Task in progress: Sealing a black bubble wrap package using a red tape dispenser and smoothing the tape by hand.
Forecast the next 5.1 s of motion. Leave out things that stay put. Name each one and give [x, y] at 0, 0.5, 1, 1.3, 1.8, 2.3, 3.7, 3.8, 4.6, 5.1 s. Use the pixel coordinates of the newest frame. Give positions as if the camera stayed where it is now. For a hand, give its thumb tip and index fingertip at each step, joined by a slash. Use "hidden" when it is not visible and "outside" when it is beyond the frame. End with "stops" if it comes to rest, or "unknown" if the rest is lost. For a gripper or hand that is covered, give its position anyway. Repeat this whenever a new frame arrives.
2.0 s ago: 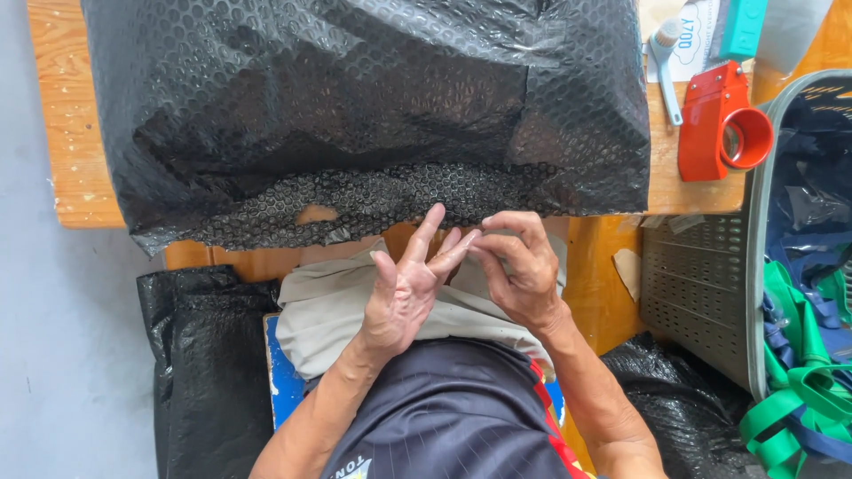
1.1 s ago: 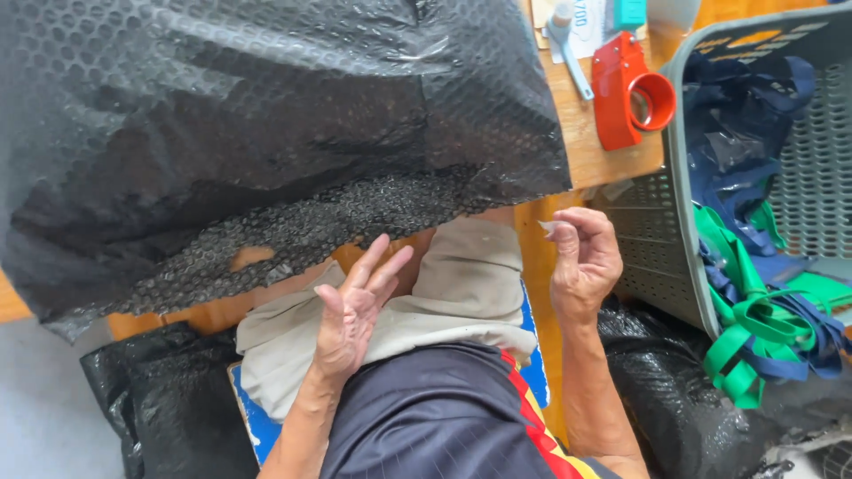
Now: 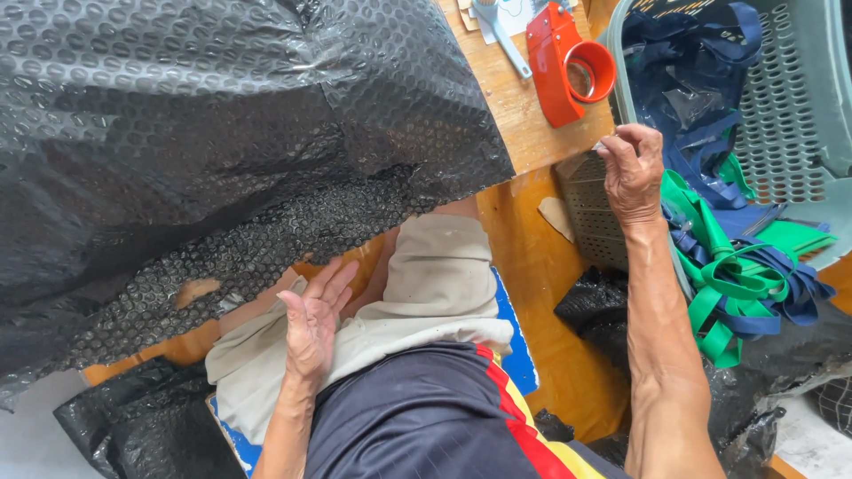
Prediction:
black bubble wrap package: [220, 140] [220, 140] [220, 140] [220, 140] [220, 140] [220, 140] [220, 140] [220, 140] [202, 92] [227, 96]
left hand: [278, 295]/[338, 255] [274, 291]/[334, 258] [276, 289]/[333, 260] [277, 287]/[332, 262] [281, 285]/[330, 263] [288, 280]/[331, 261] [317, 277]/[323, 265] [338, 291]/[324, 270] [200, 212]/[92, 123] [129, 171]/[145, 159]
right hand: [600, 149]/[603, 138] [600, 154]/[602, 139] [614, 161]/[605, 136] [623, 156]/[629, 157] [609, 141]/[628, 146] [617, 129]/[634, 130] [624, 152]/[643, 149] [607, 157]/[618, 158] [206, 164]/[156, 26] [233, 220]/[209, 203]

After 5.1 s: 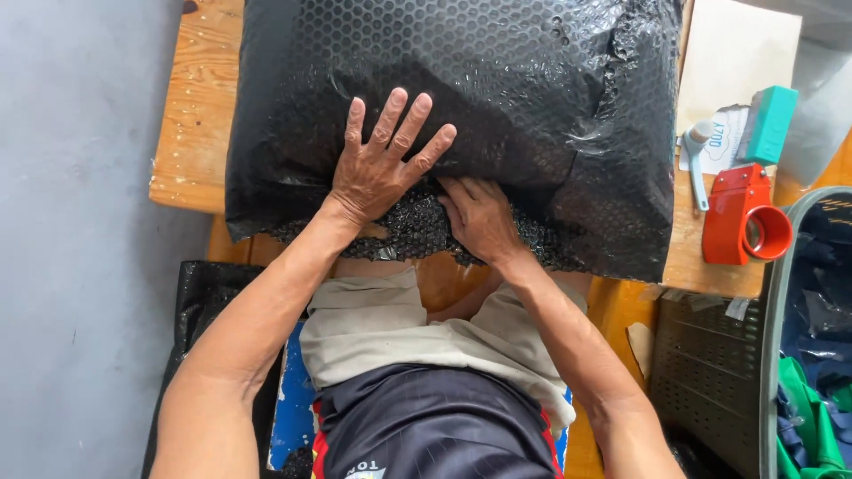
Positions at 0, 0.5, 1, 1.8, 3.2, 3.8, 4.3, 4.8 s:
black bubble wrap package: [455, 113] [466, 120] [472, 129] [469, 117] [442, 110] [438, 110] [428, 110] [428, 110]
left hand: [418, 130]/[451, 129] [376, 194]/[362, 174] [356, 195]/[357, 185] [301, 159]/[303, 169] [503, 190]/[498, 192] [595, 167]/[635, 165] [593, 166]/[626, 163] [597, 178]/[641, 172]
right hand: [444, 197]/[438, 177] [425, 209]/[430, 189] [350, 177]/[336, 168] [356, 192]/[353, 178] [547, 200]/[549, 199] [540, 209]/[548, 202] [602, 241]/[618, 229] [618, 226]/[693, 204]

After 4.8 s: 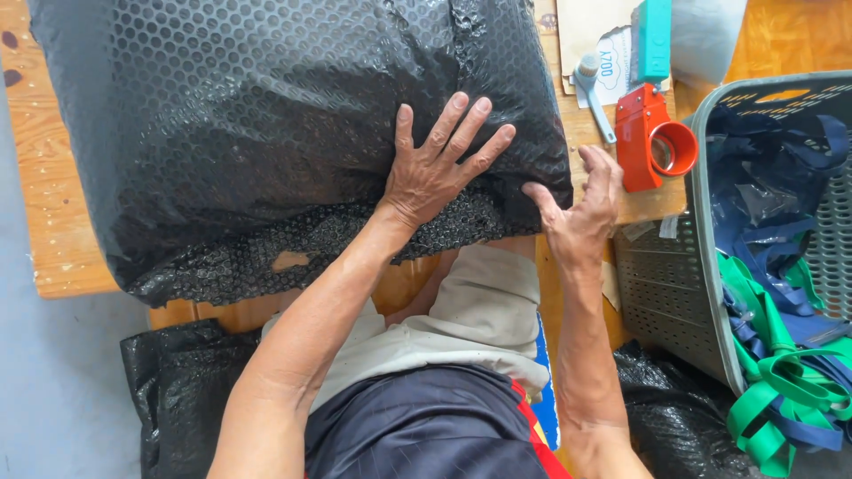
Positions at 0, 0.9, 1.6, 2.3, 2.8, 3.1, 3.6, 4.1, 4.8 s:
black bubble wrap package: [304, 117] [305, 117] [319, 117] [325, 106] [333, 110] [333, 110] [326, 124] [325, 119] [308, 97]
left hand: [484, 144]/[517, 129] [491, 159]/[514, 139] [477, 173]/[496, 142] [162, 246]/[56, 239] [165, 247]/[134, 259] [163, 253]/[133, 272] [284, 261]/[279, 266] [330, 245]/[331, 242] [308, 203]/[302, 178]
right hand: [523, 184]/[585, 144] [552, 189]/[561, 199] [324, 206]/[242, 136] [296, 201]/[210, 155] [288, 213]/[215, 154] [288, 204]/[219, 152] [297, 225]/[229, 161] [326, 192]/[244, 155] [310, 166]/[287, 161]

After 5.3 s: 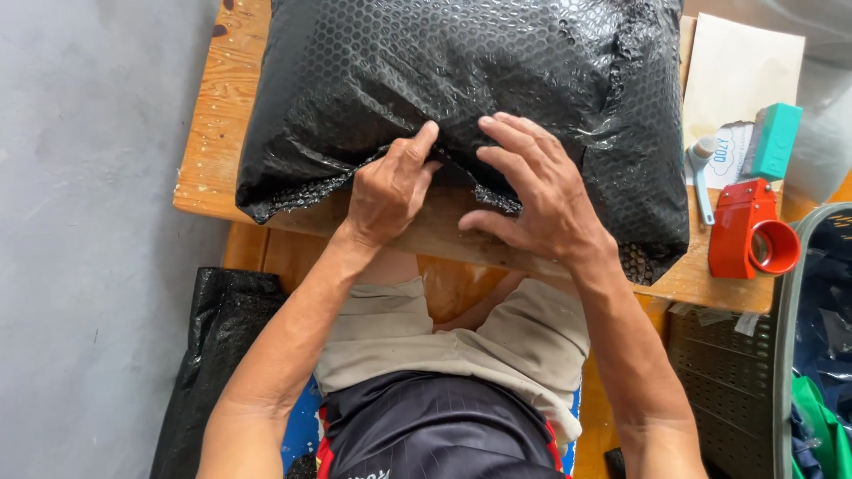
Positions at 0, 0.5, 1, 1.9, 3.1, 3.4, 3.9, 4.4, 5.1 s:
black bubble wrap package: [466, 100] [469, 95] [468, 91] [473, 97] [472, 102] [463, 92] [455, 88] [450, 94] [440, 86]
strip of clear tape: hidden hidden hidden [611, 293] [556, 261] [455, 121] [490, 81] [452, 158] [421, 153]
left hand: [431, 157]/[436, 128] [438, 147]/[430, 155] [436, 152]/[425, 144] [440, 153]/[424, 134] [433, 146]/[426, 139] [434, 147]/[428, 139] [425, 149]/[413, 143] [427, 140]/[418, 143] [431, 142]/[416, 144]
right hand: [456, 219]/[476, 152] [505, 173]/[513, 182] [503, 159]/[522, 156] [629, 307]/[626, 305] [552, 287]/[617, 268] [435, 162]/[465, 136] [439, 146]/[502, 89] [462, 164]/[468, 161] [422, 159]/[430, 162]

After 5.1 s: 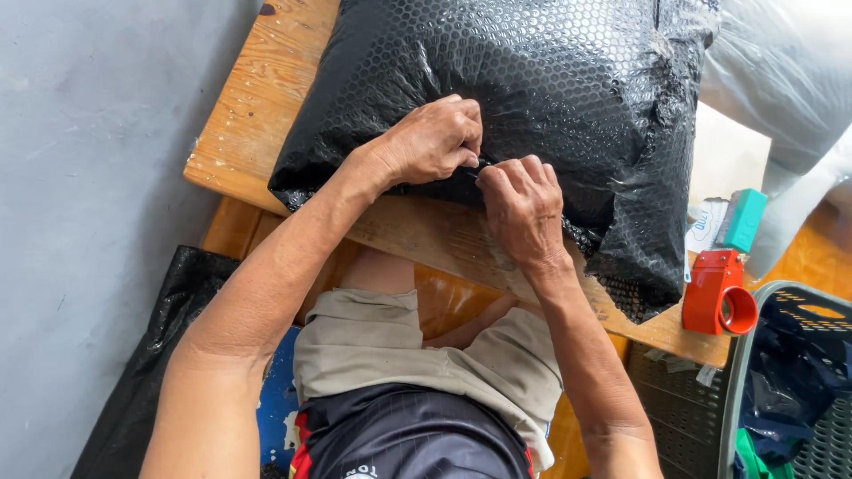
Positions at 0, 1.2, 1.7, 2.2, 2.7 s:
left hand: [480, 162]/[466, 161] [479, 161]/[467, 160] [471, 166]/[468, 146] [473, 162]/[467, 136] [477, 158]/[480, 150]
right hand: [479, 176]/[483, 180] [480, 163]/[495, 164] [486, 156]/[527, 151] [484, 144]/[538, 135] [506, 152]/[542, 139]

